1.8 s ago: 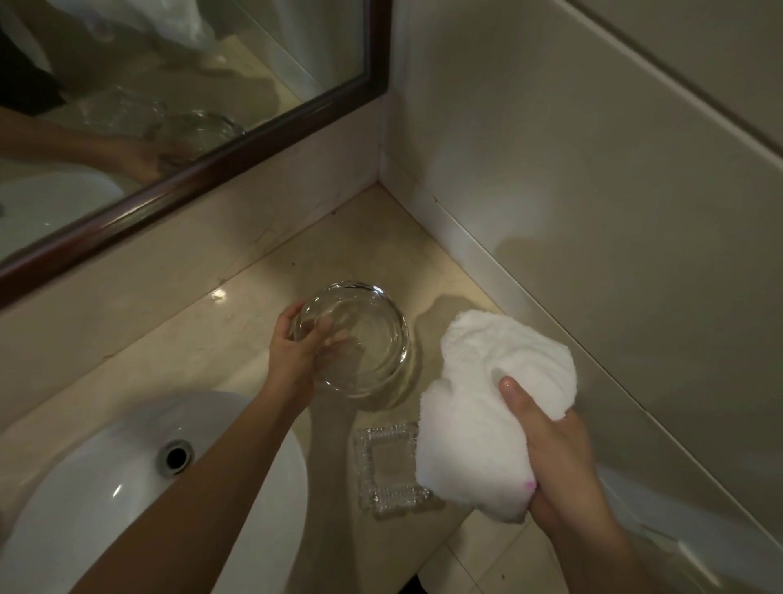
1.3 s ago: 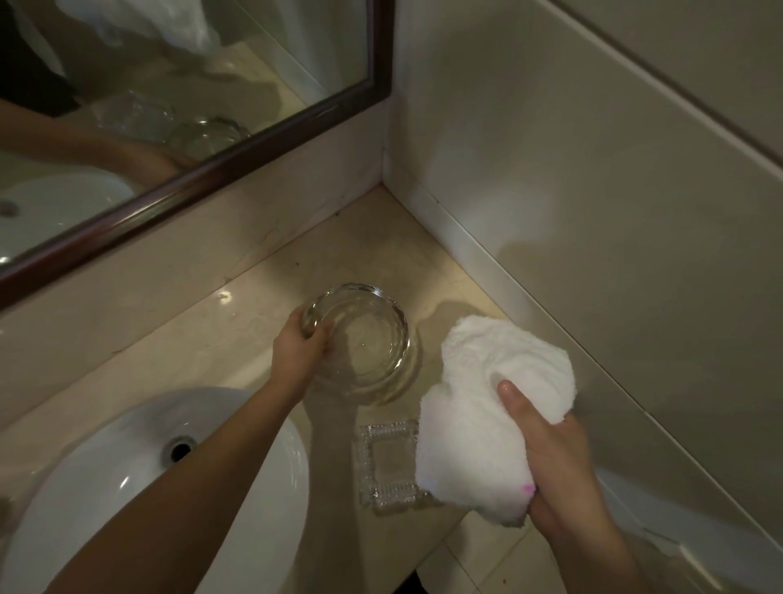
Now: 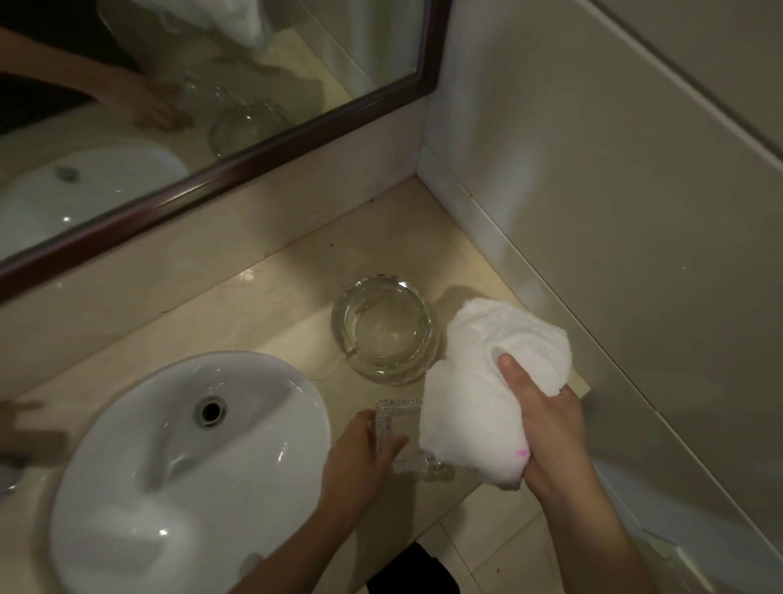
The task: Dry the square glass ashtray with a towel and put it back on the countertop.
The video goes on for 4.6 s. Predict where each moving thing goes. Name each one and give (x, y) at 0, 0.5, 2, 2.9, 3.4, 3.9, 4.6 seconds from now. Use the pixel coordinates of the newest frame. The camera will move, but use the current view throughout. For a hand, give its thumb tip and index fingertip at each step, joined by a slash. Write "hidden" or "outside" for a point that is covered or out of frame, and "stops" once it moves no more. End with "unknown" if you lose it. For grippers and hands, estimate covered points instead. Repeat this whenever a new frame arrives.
square glass ashtray: (407, 437) (392, 448) hidden hidden outside outside hidden
white towel: (489, 387) (476, 404) outside outside outside outside outside
left hand: (402, 432)/(384, 423) (371, 419)/(365, 428) outside outside outside outside outside
right hand: (500, 358)/(506, 356) (481, 378)/(487, 374) outside outside outside outside outside

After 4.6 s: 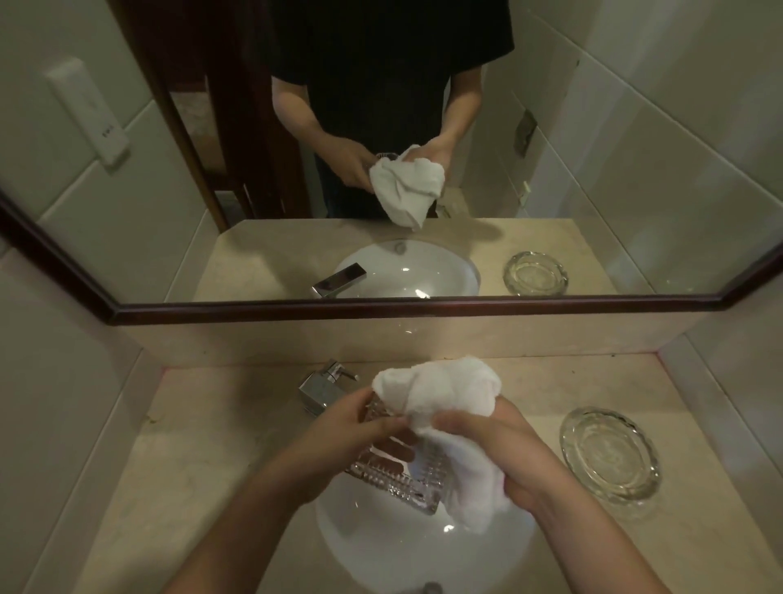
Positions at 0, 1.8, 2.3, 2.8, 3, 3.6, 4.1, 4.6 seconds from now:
square glass ashtray: (401, 457) (419, 426) (386, 424) (409, 473) (420, 494) (420, 453) (402, 444) (416, 455)
white towel: (453, 423) hidden hidden (501, 438) (469, 444) (477, 455) (476, 458) (483, 451)
left hand: (407, 415)/(410, 406) (388, 395)/(395, 399) (345, 409)/(359, 414) (387, 420)/(411, 416) (427, 435)/(419, 415) (404, 423)/(401, 405) (359, 400)/(374, 408) (397, 389)/(407, 402)

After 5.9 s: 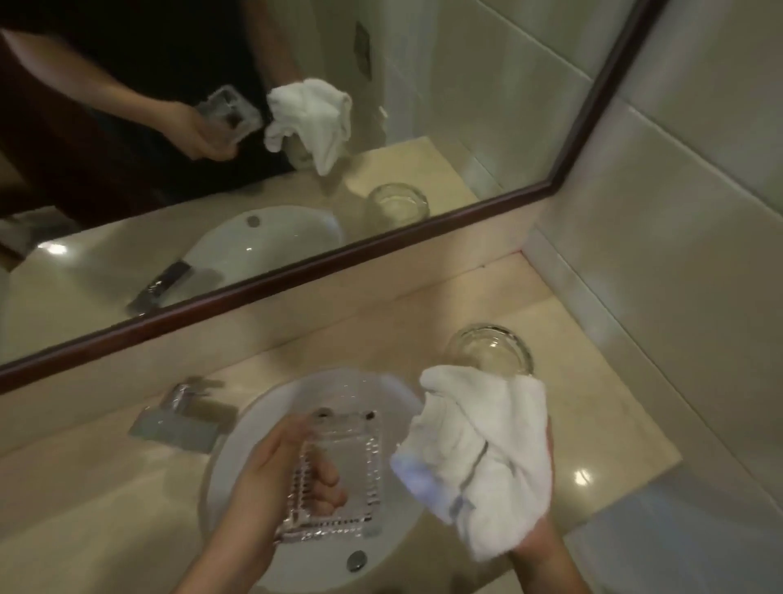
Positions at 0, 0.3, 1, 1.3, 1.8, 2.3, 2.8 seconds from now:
square glass ashtray: (336, 476) (385, 478) (471, 454) (506, 396) (499, 360) stops
left hand: (305, 419)/(328, 430) (393, 451)/(388, 484) (443, 406)/(457, 424) (481, 359)/(485, 374) (486, 358)/(475, 339) (479, 361)/(466, 348) (480, 354)/(465, 336)

